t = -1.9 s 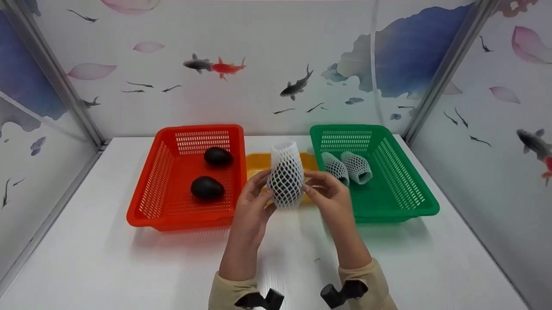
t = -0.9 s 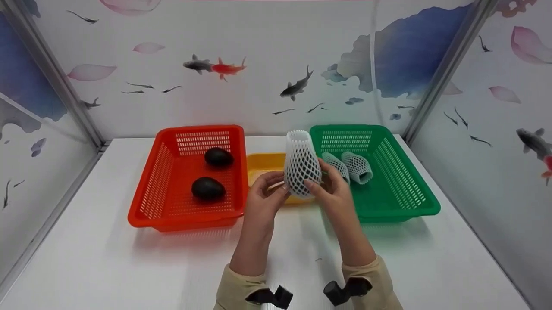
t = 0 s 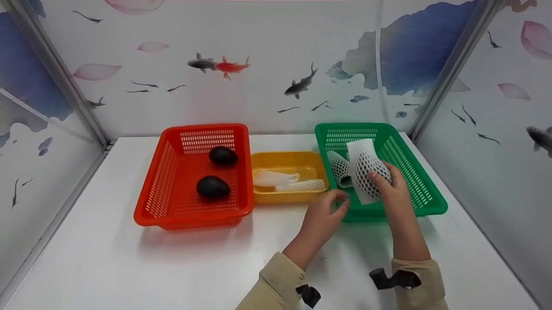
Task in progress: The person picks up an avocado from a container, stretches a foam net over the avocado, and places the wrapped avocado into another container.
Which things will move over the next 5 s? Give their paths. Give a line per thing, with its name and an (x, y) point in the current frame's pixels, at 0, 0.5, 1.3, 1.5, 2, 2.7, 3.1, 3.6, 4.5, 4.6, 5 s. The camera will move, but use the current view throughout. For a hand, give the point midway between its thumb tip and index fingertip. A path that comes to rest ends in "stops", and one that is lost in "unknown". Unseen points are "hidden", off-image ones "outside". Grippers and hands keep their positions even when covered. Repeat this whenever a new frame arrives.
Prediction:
avocado wrapped in white foam net: (368, 172) (388, 167) (387, 152) (386, 153) (389, 150) (379, 152) (379, 155) (383, 156) (389, 154) stops
left hand: (353, 200) (368, 217) (368, 218) (368, 218) (369, 218) (369, 217) (368, 217) (368, 217) (341, 204) (334, 202) (298, 195)
right hand: (377, 165) (403, 160) (394, 145) (391, 147) (395, 144) (385, 149) (383, 151) (385, 148) (358, 152) (354, 154) (336, 164)

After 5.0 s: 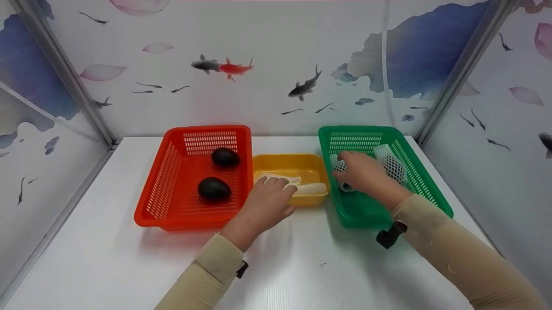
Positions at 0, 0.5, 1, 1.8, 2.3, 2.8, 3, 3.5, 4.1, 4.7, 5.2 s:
dark avocado: (214, 189) (214, 189) (214, 189) (218, 184) (212, 197) (207, 198) (205, 193) (218, 184) (259, 189) (277, 200) (284, 211)
left hand: (298, 199) (257, 196) (236, 197) (227, 187) (218, 204) (218, 201) (223, 194) (240, 181) (267, 195) (288, 204) (289, 210)
right hand: (338, 168) (324, 178) (309, 191) (298, 208) (295, 216) (295, 218) (294, 217) (291, 210) (283, 198) (288, 198) (297, 211)

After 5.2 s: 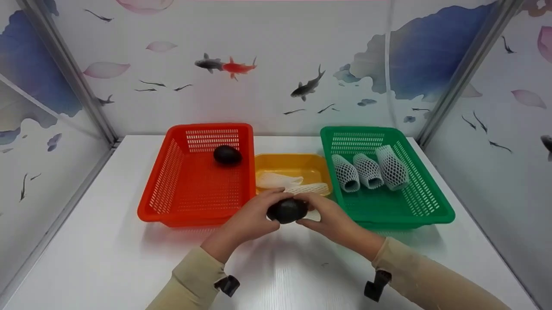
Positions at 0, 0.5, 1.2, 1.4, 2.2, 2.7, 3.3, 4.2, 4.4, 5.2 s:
white foam net sleeve: (278, 180) (278, 180) (278, 180) (278, 180) (278, 180) (278, 180) (278, 180) (277, 180) (278, 180) (294, 184)
left hand: (291, 209) (296, 215) (294, 220) (293, 222) (295, 217) (294, 205) (283, 202) (283, 200) (283, 199) (284, 192)
right hand: (299, 210) (297, 218) (297, 219) (296, 220) (297, 217) (295, 206) (295, 198) (288, 198) (289, 196) (307, 186)

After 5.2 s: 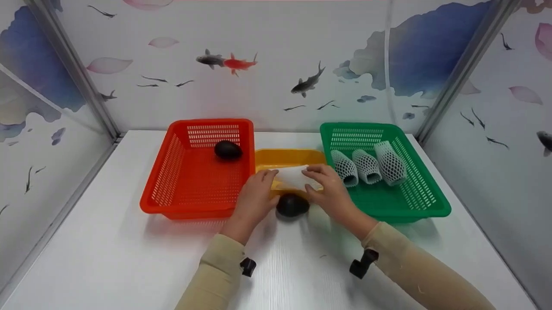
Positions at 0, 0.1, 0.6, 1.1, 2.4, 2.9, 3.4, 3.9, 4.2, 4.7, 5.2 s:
white foam net sleeve: (293, 177) (294, 177) (297, 181) (298, 185) (305, 186) (296, 196) (304, 200) (310, 204) (312, 207) (317, 204) (318, 204)
left hand: (283, 186) (284, 185) (288, 182) (289, 182) (295, 191) (299, 194) (302, 190) (299, 205) (298, 207) (296, 215) (290, 214)
right hand: (306, 180) (308, 180) (316, 181) (322, 181) (320, 189) (301, 197) (308, 195) (319, 201) (320, 204) (323, 203) (325, 204)

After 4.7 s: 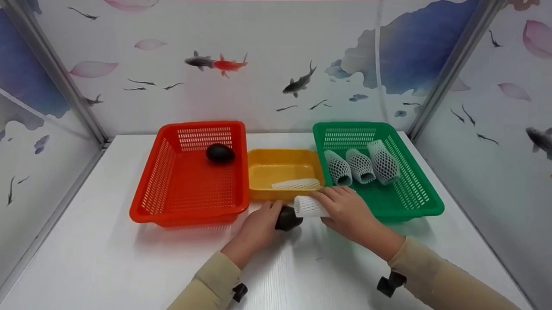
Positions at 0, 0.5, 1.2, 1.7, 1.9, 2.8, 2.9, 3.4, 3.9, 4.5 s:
dark avocado: (287, 218) (280, 217) (276, 220) (277, 219) stops
white foam net sleeve: (311, 207) (313, 207) (306, 216) (300, 215) (299, 215) (293, 215) stops
left hand: (291, 218) (285, 218) (282, 221) (285, 219) (286, 218) (288, 217) (288, 217) (288, 217) (279, 214) (275, 217)
right hand: (318, 206) (320, 206) (313, 215) (303, 214) (300, 213) (282, 215) (282, 215) (287, 217) stops

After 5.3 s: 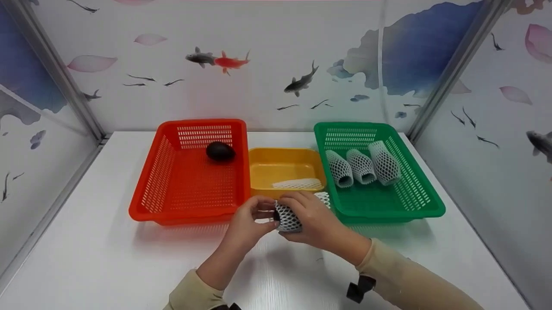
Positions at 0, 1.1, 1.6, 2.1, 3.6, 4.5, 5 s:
dark avocado: (289, 215) (286, 211) (279, 191) (290, 192) (365, 179) (366, 185) (365, 187)
white foam net sleeve: (292, 216) (288, 209) (279, 189) (288, 186) (360, 179) (359, 185) (358, 188)
left hand: (282, 213) (282, 199) (277, 193) (275, 193) (360, 218) stops
right hand: (283, 218) (287, 221) (295, 202) (300, 196) (364, 182) (360, 186) (357, 188)

